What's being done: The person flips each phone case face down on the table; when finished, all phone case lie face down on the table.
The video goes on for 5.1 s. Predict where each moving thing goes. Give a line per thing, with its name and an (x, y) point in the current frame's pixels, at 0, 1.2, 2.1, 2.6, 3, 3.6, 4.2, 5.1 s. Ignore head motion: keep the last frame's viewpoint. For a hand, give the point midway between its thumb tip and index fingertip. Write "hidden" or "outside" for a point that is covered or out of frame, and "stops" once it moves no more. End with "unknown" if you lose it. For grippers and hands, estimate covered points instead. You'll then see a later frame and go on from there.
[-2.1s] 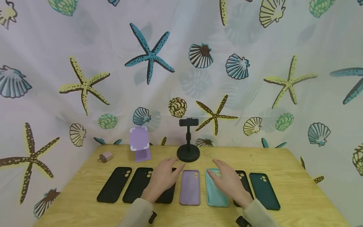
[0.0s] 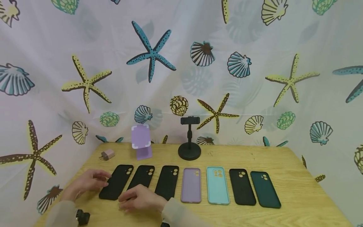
right hand: (118, 193) (114, 194) (109, 194) (106, 190) (105, 188) (114, 179) (117, 183) (116, 188)

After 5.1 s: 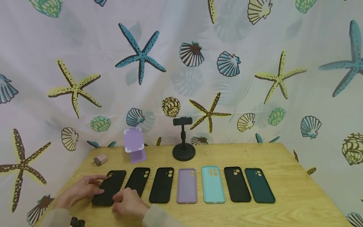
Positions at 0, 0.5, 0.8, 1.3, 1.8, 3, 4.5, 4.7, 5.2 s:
left hand: (105, 176) (103, 177) (104, 178) (108, 169) (123, 167) (128, 173) (128, 168) (128, 168) (129, 164)
right hand: (110, 193) (108, 194) (111, 194) (124, 189) (135, 186) (133, 194) (128, 191) (126, 190) (126, 188)

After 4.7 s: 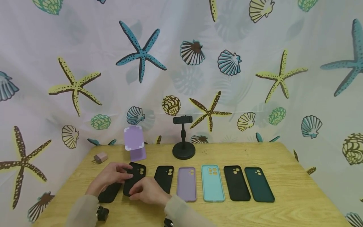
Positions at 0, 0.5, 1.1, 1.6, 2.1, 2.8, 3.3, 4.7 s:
black phone case: (134, 180) (134, 179) (137, 179) (138, 178) (138, 178) (139, 179) (137, 181) (137, 187)
left hand: (128, 166) (129, 163) (133, 156) (134, 155) (135, 162) (133, 168) (131, 169) (135, 166)
right hand: (126, 188) (126, 186) (128, 180) (131, 175) (136, 174) (138, 173) (138, 177) (146, 178)

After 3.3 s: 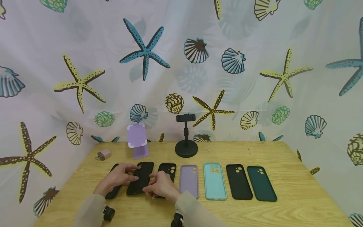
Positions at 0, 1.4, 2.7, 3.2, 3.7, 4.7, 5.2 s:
left hand: (134, 167) (138, 163) (152, 165) (152, 167) (153, 164) (154, 162) (155, 159)
right hand: (140, 175) (149, 176) (154, 187) (155, 189) (158, 186) (152, 186) (152, 183)

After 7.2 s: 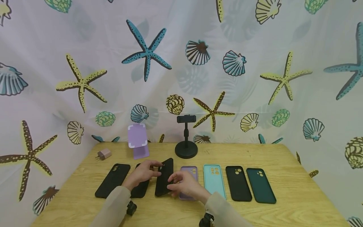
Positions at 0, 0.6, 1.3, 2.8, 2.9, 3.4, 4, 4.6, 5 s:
left hand: (155, 164) (155, 166) (154, 167) (167, 163) (168, 163) (173, 164) (174, 166) (174, 165) (175, 163)
right hand: (160, 176) (160, 181) (159, 182) (179, 180) (181, 180) (181, 186) (179, 191) stops

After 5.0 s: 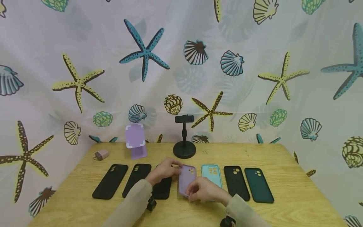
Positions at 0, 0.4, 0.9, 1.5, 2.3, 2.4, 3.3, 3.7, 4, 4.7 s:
left hand: (173, 163) (174, 161) (177, 158) (181, 157) (179, 164) (178, 165) (174, 166) stops
right hand: (179, 189) (175, 187) (176, 183) (179, 176) (184, 178) (185, 179) (181, 182) (181, 183) (180, 183) (184, 180)

